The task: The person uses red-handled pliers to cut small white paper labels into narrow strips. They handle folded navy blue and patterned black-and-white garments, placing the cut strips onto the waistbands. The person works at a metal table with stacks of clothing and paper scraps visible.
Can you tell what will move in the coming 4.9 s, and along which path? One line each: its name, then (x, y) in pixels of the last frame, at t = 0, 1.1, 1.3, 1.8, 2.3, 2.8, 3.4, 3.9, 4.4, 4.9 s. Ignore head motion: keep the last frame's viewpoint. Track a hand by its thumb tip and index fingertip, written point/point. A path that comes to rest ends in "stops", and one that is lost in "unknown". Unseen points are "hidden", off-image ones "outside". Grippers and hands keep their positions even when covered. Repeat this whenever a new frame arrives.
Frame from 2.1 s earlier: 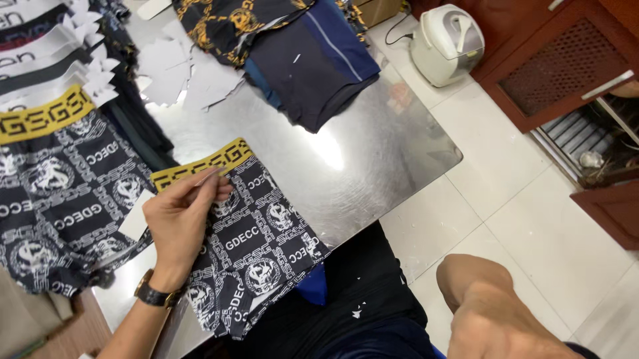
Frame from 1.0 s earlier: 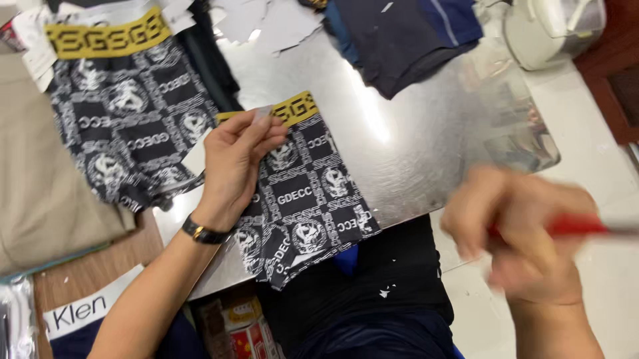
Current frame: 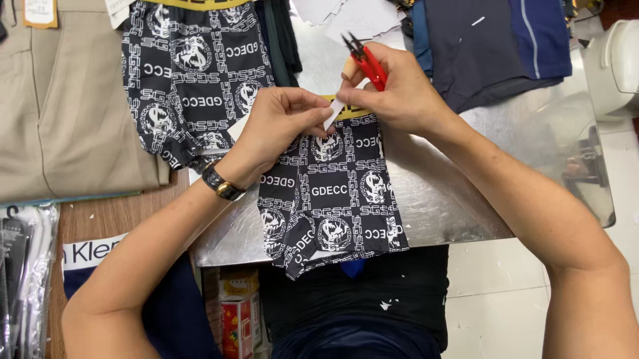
red-handled snips: (367, 65) (340, 106) (337, 105) (345, 105) (353, 110) (353, 111) (353, 112) (343, 103) (343, 101) (355, 110)
small white paper label: (333, 112) (309, 77) (309, 77) (309, 78) (320, 86) (322, 89) (321, 88) (316, 84) (317, 84) (322, 95)
left hand: (325, 107)/(330, 106) (303, 83)/(309, 78) (303, 83)/(309, 78) (302, 82)/(308, 78) (313, 91)/(318, 87) (316, 95)/(319, 91) (314, 94)/(317, 90) (307, 87)/(313, 84) (308, 87)/(314, 86) (313, 93)/(319, 96)
right hand: (344, 87)/(347, 76) (342, 105)/(337, 127) (342, 105)/(337, 127) (349, 103)/(342, 127) (355, 104)/(349, 131) (355, 104)/(352, 133) (357, 103)/(356, 131) (348, 101)/(341, 124) (350, 98)/(345, 125) (358, 102)/(355, 130)

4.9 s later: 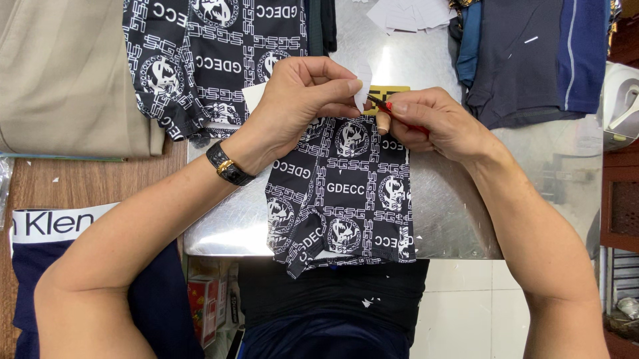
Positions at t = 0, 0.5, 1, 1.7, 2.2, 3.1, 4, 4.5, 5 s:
red-handled snips: (391, 109) (391, 113) (401, 104) (386, 99) (401, 104) (388, 108) (438, 66) (437, 54) (437, 54)
small white paper label: (362, 87) (364, 95) (362, 83) (361, 80) (358, 85) (359, 96) (369, 98) (377, 108) (375, 113)
left hand: (354, 82)/(357, 86) (357, 92)/(360, 93) (353, 82)/(355, 83) (353, 82)/(356, 81) (351, 79)/(352, 83) (353, 91)/(355, 91) (362, 96)/(359, 88) (374, 117)/(362, 96) (366, 107)/(357, 80)
right hand: (397, 101)/(385, 131) (397, 107)/(387, 137) (404, 94)/(384, 122) (393, 95)/(377, 124) (402, 93)/(386, 123) (398, 104)/(387, 133) (414, 75)/(435, 38) (386, 105)/(393, 78) (396, 108)/(395, 79)

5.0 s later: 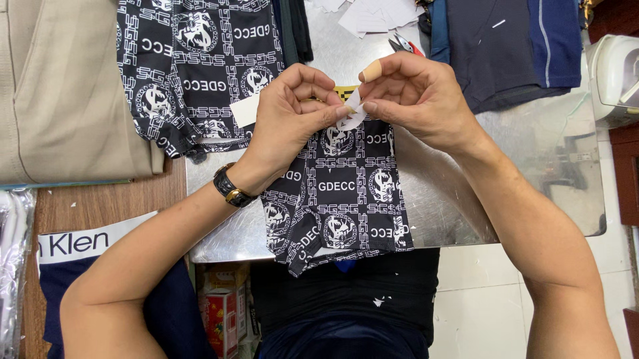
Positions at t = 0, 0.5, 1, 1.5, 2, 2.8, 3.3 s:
small white paper label: (351, 112) (411, 88) (402, 93) (399, 100) (394, 98) (395, 89) (436, 161)
black-and-white patterned boxers with yellow waistband: (335, 181) (335, 181) (335, 181) (335, 181) (335, 181) (335, 181) (355, 206)
left hand: (342, 107)/(332, 84) (347, 128)/(350, 93) (346, 129)/(354, 98) (341, 124)/(355, 86) (345, 127)/(368, 98) (359, 147)/(368, 108) (294, 155)/(298, 136)
right hand: (370, 105)/(365, 78) (422, 79)/(420, 60) (410, 85)/(410, 73) (407, 96)/(403, 80) (396, 93)/(398, 74) (380, 100)/(390, 81) (403, 167)/(412, 128)

